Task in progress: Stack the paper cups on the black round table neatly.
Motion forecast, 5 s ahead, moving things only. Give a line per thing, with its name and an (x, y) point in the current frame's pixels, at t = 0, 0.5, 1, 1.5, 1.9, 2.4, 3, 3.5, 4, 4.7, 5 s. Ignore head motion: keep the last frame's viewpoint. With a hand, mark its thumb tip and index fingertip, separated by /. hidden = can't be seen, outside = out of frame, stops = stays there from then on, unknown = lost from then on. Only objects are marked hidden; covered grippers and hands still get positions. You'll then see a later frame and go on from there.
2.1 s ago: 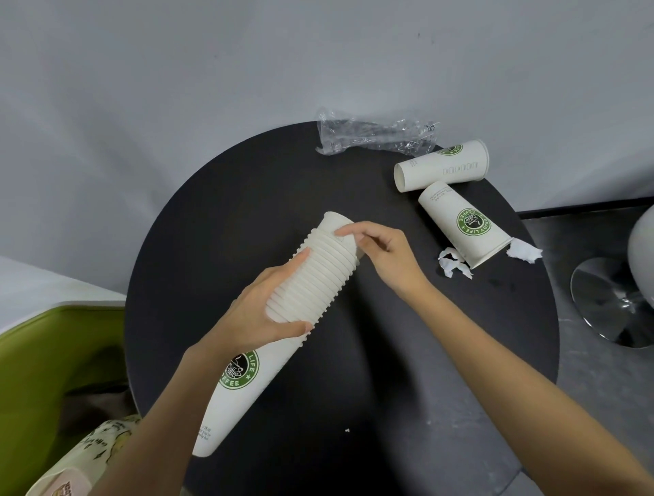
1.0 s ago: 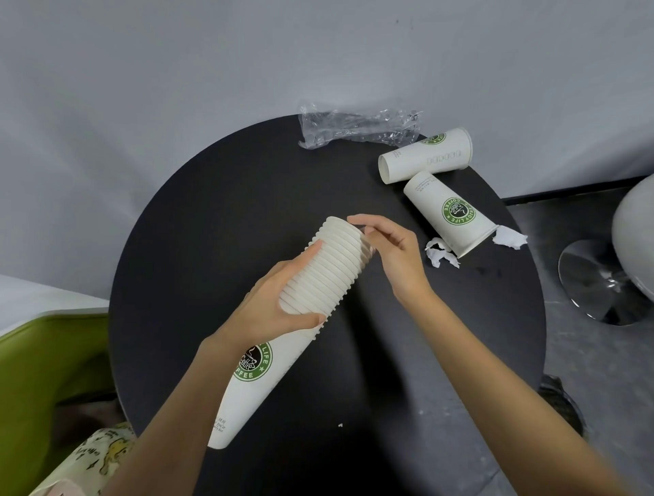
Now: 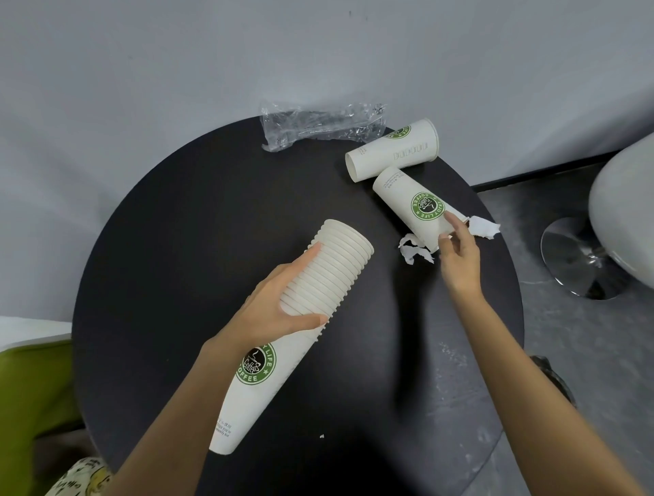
tall stack of white paper cups: (290, 329) (289, 328) (269, 331) (271, 335) (274, 337) (279, 336) (285, 332) (298, 314) (311, 292) (305, 285) (297, 290)
white paper cup with green logo: (419, 207) (419, 209) (396, 216) (368, 231) (350, 241) (345, 245) hidden hidden hidden hidden hidden
left hand: (328, 317)/(318, 243) (327, 317)/(315, 242) (305, 322)/(296, 245) (304, 334)/(304, 254) (307, 336)/(306, 256) (313, 332)/(311, 254) (320, 324)/(314, 249) (332, 304)/(323, 233) (345, 284)/(336, 218) (337, 277)/(326, 215) (331, 280)/(319, 217)
right hand: (443, 237)/(442, 214) (443, 238)/(442, 211) (443, 214)/(436, 200) (395, 208)/(381, 201) (359, 228)/(341, 222) (351, 239)/(336, 226) (378, 221)/(364, 209) (414, 203)/(399, 196) (445, 182)/(430, 175) (432, 169)/(423, 151) (436, 165)/(427, 150)

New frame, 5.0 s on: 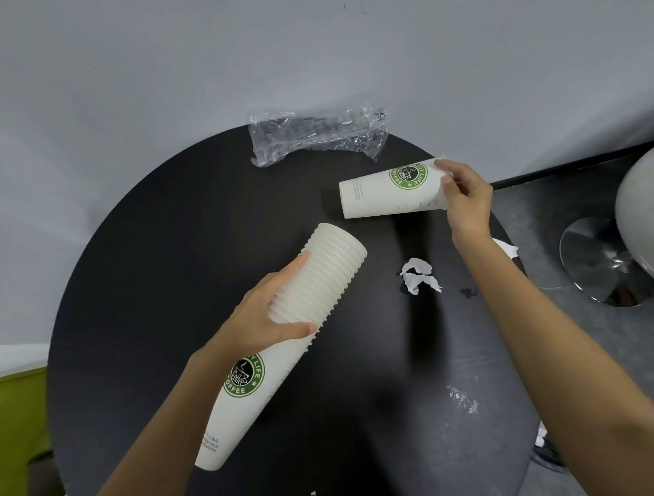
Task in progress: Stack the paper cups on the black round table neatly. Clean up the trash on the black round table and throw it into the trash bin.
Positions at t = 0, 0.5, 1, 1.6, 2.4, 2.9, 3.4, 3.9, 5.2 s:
tall stack of white paper cups: (280, 340) (267, 362) (267, 383) (258, 403) (203, 360) (113, 282) (70, 208) (63, 208) (168, 281)
white paper cup with green logo: (394, 190) (370, 243) (334, 314) (275, 422) hidden hidden hidden hidden hidden
left hand: (319, 328)/(308, 250) (300, 368)/(292, 278) (297, 408)/(289, 308) (280, 454)/(262, 342) (190, 469)/(81, 350) (66, 370)/outside (27, 271)/outside (12, 259)/outside (135, 384)/(138, 378)
right hand: (444, 183)/(434, 167) (424, 196)/(406, 182) (375, 241)/(351, 227) (319, 300)/(296, 282) (156, 443)/(183, 330) outside outside outside (262, 344)/(238, 345)

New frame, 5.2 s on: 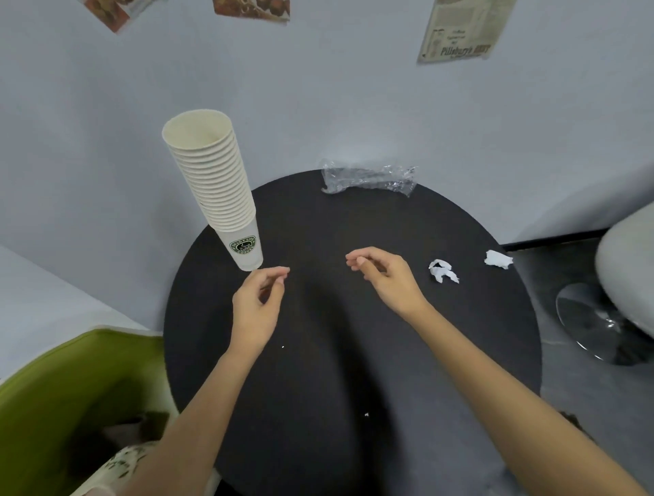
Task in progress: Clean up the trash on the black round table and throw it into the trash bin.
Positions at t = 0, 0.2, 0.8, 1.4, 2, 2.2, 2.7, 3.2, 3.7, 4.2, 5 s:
flat white paper scrap: (498, 260) (498, 260) (498, 260) (498, 260) (498, 260) (498, 260) (498, 260) (498, 260) (498, 260) (504, 262) (443, 257)
left hand: (280, 280)/(289, 269) (303, 295)/(315, 287) (374, 299)/(383, 292) (440, 275)/(438, 262) (453, 277)/(448, 263) (440, 274)/(445, 267) (430, 271)/(439, 263) (442, 269)/(451, 266) (474, 256)/(476, 250) (503, 271)/(500, 250) (426, 263)/(438, 251)
right hand: (360, 262)/(346, 261) (389, 288)/(375, 287) (459, 296)/(449, 291) (492, 280)/(484, 275) (499, 277)/(491, 271) (495, 276)/(485, 270) (494, 273)/(486, 267) (508, 276)/(499, 271) (523, 268)/(514, 263) (532, 271)/(521, 267) (497, 261)/(489, 255)

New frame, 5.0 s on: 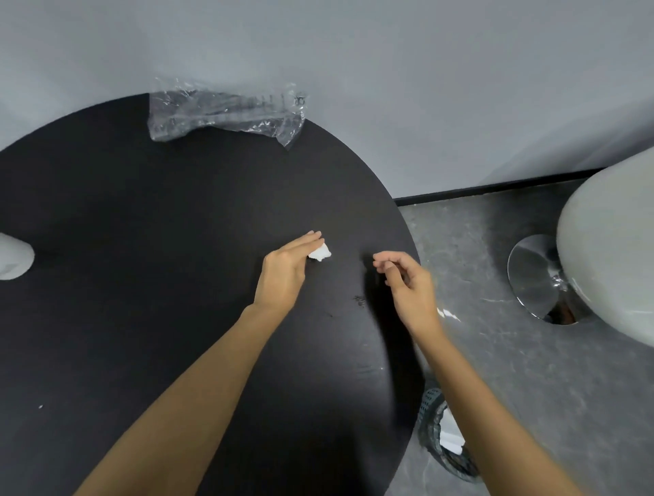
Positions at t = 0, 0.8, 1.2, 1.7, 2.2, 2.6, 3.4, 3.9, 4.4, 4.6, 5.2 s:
flat white paper scrap: (319, 252) (230, 240) (230, 232) (215, 223) (221, 253) (278, 345) outside (517, 469) (470, 430) (460, 424) hidden
clear plastic wrapper: (227, 112) (227, 112) (229, 111) (233, 122) (247, 166) (313, 280) outside (534, 464) (483, 421) (457, 414) (449, 426)
left hand: (294, 259)/(314, 241) (210, 260)/(222, 231) (208, 249)/(220, 220) (193, 237)/(209, 214) (194, 264)/(222, 238) (256, 340)/(291, 344) (497, 493)/outside (511, 464)/(514, 461) (461, 425)/(467, 424) (457, 420)/(460, 414) (518, 473)/(519, 476)
right hand: (388, 266)/(374, 259) (276, 167)/(260, 159) (240, 130)/(223, 105) (250, 126)/(231, 125) (300, 205)/(272, 189) (349, 328)/(325, 314) outside outside (493, 454)/(488, 437) (466, 438)/(464, 425) outside/(545, 495)

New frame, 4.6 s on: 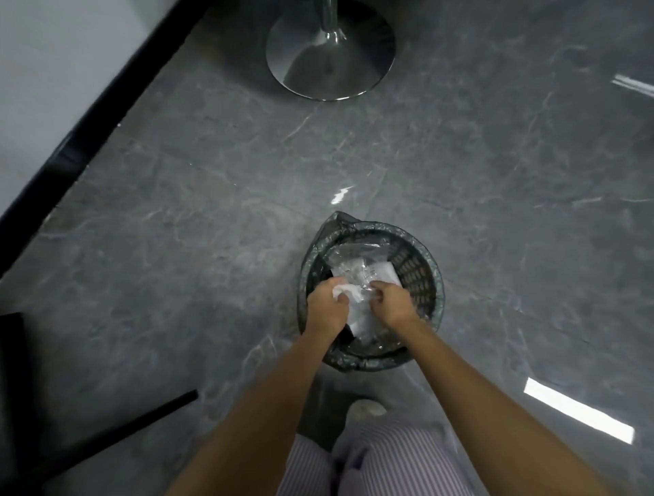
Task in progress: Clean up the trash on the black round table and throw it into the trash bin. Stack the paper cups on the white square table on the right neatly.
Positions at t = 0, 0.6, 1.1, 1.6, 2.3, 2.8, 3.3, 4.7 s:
clear plastic wrapper: (366, 278) (375, 299) (375, 299) hidden hidden hidden hidden hidden
left hand: (337, 295)/(340, 280) (366, 295)/(380, 294) unknown
right hand: (378, 298)/(368, 284) (472, 286)/(446, 274) unknown

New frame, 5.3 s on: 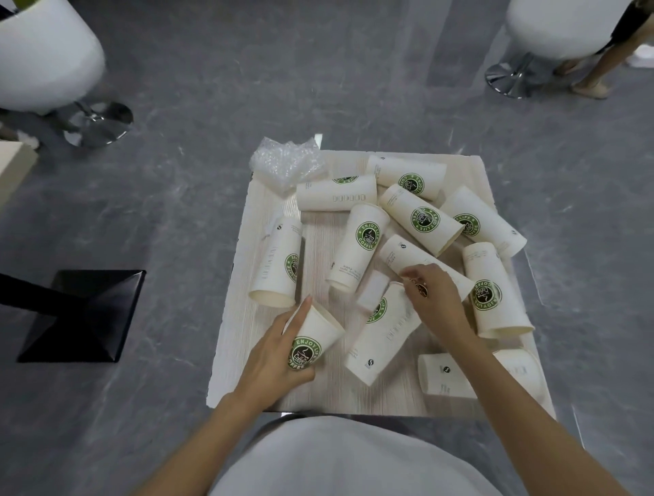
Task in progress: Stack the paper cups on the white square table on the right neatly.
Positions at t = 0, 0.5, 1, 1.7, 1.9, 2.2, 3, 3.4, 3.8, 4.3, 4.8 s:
white paper cup with green logo: (302, 350) (302, 354) (300, 356) (305, 356) (307, 350) (310, 348) (295, 343) (259, 353) (236, 363) (210, 375) (220, 368)
white paper cup with green logo: (385, 332) (386, 339) (401, 308) (367, 293) (360, 294) (345, 301) (321, 297) (291, 309) (271, 317) (245, 325) (255, 322)
left hand: (316, 370)/(308, 297) (313, 374)/(305, 300) (314, 380)/(309, 303) (332, 370)/(317, 296) (334, 363)/(320, 292) (341, 359)/(324, 289) (325, 352)/(302, 282) (285, 366)/(263, 297) (261, 375)/(241, 307) (235, 382)/(206, 320) (243, 375)/(217, 314)
right hand: (406, 282)/(399, 275) (409, 299)/(392, 294) (439, 270)/(424, 262) (395, 269)/(381, 260) (383, 274)/(372, 259) (351, 298)/(339, 282) (327, 298)/(316, 280) (317, 303)/(305, 289) (281, 298)/(272, 283) (260, 297)/(268, 270) (296, 292)/(307, 280)

